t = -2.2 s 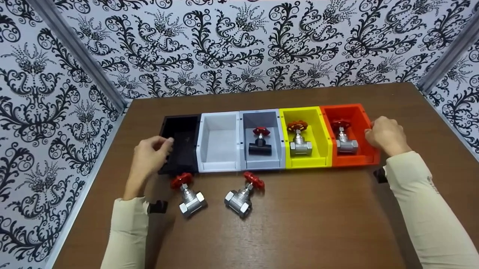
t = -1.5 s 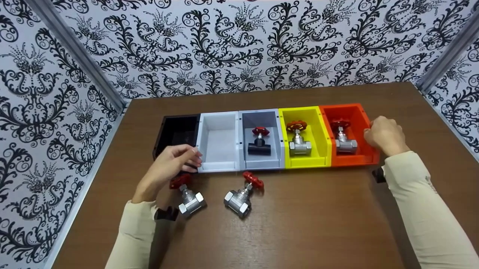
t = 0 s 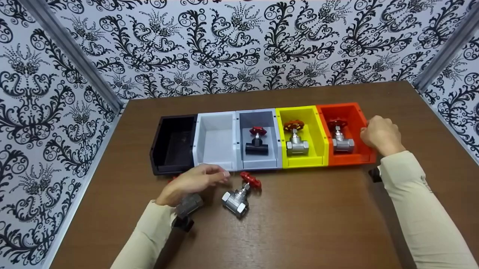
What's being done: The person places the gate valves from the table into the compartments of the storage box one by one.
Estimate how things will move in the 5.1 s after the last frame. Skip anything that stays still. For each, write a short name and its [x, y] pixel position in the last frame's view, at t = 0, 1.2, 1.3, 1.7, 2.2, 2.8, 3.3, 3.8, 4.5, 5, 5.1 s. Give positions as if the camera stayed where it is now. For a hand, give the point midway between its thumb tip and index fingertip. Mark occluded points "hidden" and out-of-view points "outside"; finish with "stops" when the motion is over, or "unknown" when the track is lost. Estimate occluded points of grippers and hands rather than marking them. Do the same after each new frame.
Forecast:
silver gate valve with red handwheel: [240, 196] [240, 196] [240, 196] [240, 196] [240, 196] [240, 196] [239, 196] [238, 195] [234, 192] [232, 190] [230, 188]
left hand: [230, 180] [244, 184] [245, 185] [247, 188] [247, 189] [244, 190] [245, 191] [244, 192] [244, 191] [241, 188] [240, 187]

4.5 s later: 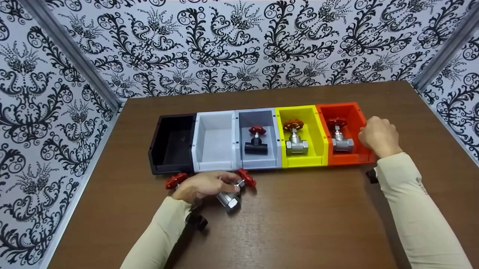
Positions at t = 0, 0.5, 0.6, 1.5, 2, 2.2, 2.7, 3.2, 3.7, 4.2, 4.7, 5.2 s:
silver gate valve with red handwheel: [234, 191] [231, 190] [229, 188] [222, 173] [217, 160] [215, 155] [212, 149] [214, 146] [217, 142] stops
left hand: [243, 191] [241, 188] [239, 186] [226, 167] [220, 155] [219, 151] [215, 145] [218, 141] [222, 138] stops

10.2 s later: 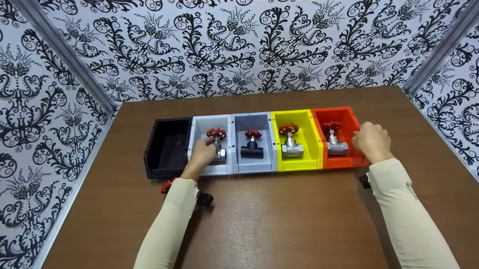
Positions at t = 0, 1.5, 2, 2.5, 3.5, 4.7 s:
left hand: [217, 143] [211, 149] [198, 154] [186, 158] [163, 179] [170, 188]

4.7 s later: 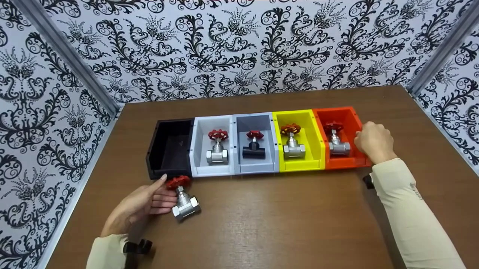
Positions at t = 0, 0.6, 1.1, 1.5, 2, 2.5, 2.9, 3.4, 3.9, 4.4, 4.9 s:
silver gate valve with red handwheel: [183, 200] [186, 199] [186, 199] [186, 199] [185, 201] [182, 203] [180, 203] [175, 201] [171, 192] [167, 185] [166, 180]
left hand: [172, 188] [180, 189] [184, 191] [188, 196] [189, 198] [188, 195] [189, 194] [184, 192] [179, 185] [175, 181] [174, 174]

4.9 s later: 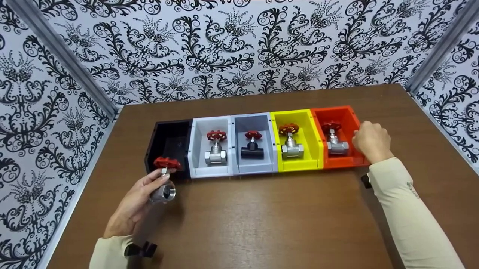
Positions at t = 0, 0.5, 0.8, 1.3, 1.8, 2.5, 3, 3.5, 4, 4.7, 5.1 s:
silver gate valve with red handwheel: [164, 182] [166, 178] [166, 176] [169, 172] [169, 164] [170, 159] [170, 153] [171, 151] stops
left hand: [173, 175] [170, 172] [171, 171] [175, 169] [174, 161] [173, 159] [174, 153] [175, 150] stops

